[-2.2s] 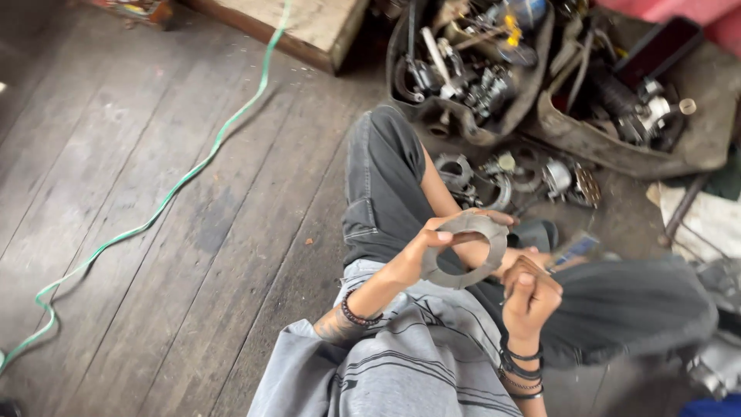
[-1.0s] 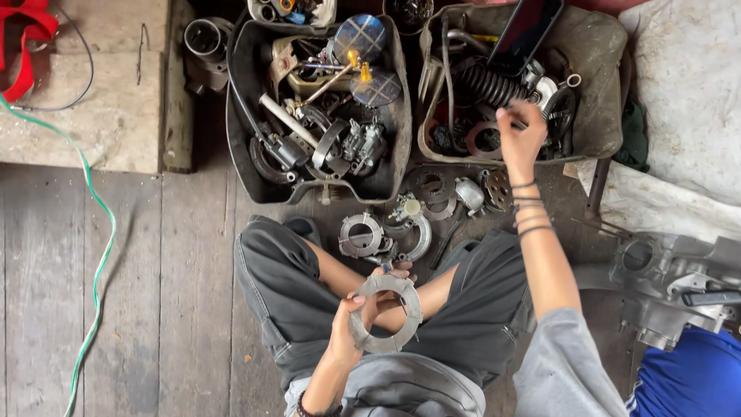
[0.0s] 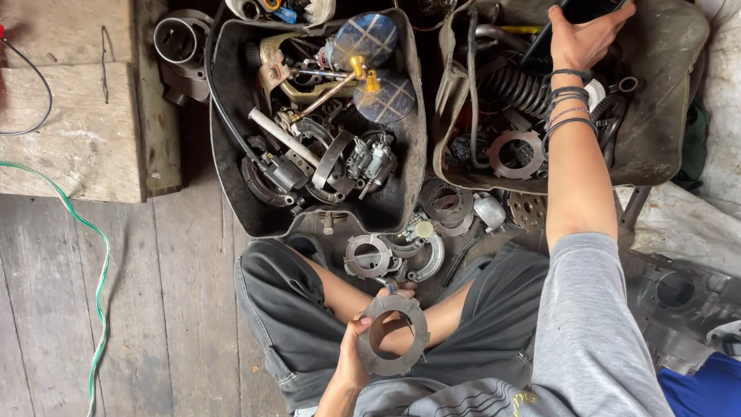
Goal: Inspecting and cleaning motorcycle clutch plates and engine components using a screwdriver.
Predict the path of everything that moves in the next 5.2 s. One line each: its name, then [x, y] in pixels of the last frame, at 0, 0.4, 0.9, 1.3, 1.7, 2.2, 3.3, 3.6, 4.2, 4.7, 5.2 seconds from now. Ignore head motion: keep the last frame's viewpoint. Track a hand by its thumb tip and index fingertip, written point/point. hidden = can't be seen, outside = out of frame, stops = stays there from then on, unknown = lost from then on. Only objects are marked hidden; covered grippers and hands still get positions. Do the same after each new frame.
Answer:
gray metal clutch plate ring: [393, 335] [396, 337] [399, 336] [403, 337] [425, 401] outside outside outside outside outside outside
screwdriver with blue and yellow handle: [394, 297] [398, 298] [400, 299] [401, 303] [475, 321] outside outside outside outside outside outside
black smartphone: [567, 23] [572, 25] [584, 24] [582, 93] stops
left hand: [368, 321]/[397, 303] [373, 322]/[408, 300] [370, 325]/[390, 308] [378, 332]/[393, 296] [398, 407]/[448, 331] outside/[449, 402] outside outside outside outside outside
right hand: [557, 7]/outside [560, 9]/outside [557, 6]/[647, 2] [458, 270]/[449, 259] [447, 361]/[457, 374] outside outside outside outside outside outside

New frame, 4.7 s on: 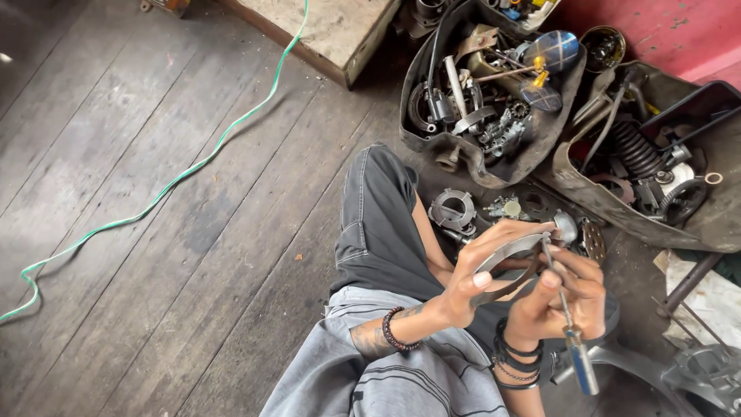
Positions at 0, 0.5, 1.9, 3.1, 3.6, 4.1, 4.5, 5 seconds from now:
gray metal clutch plate ring: [508, 266] [514, 274] [517, 278] [516, 274] [517, 282] [516, 284] [516, 285] [522, 289]
screwdriver with blue and yellow handle: [568, 319] [576, 337] [565, 340] [553, 334] [586, 346] [570, 351] [563, 354] [578, 355]
left hand: [491, 280]/[546, 229] [487, 280]/[546, 241] [494, 288]/[550, 245] [499, 288]/[547, 239] [493, 296]/[550, 248] [493, 301]/[548, 251] [495, 303]/[547, 254] [502, 305]/[556, 257]
right hand: [552, 269]/[555, 275] [560, 281]/[549, 284] [553, 280]/[539, 284] [534, 284]/[535, 284] [561, 297]/[548, 287] [551, 293]/[543, 291] [545, 295]/[537, 297] [561, 295]/[551, 296]

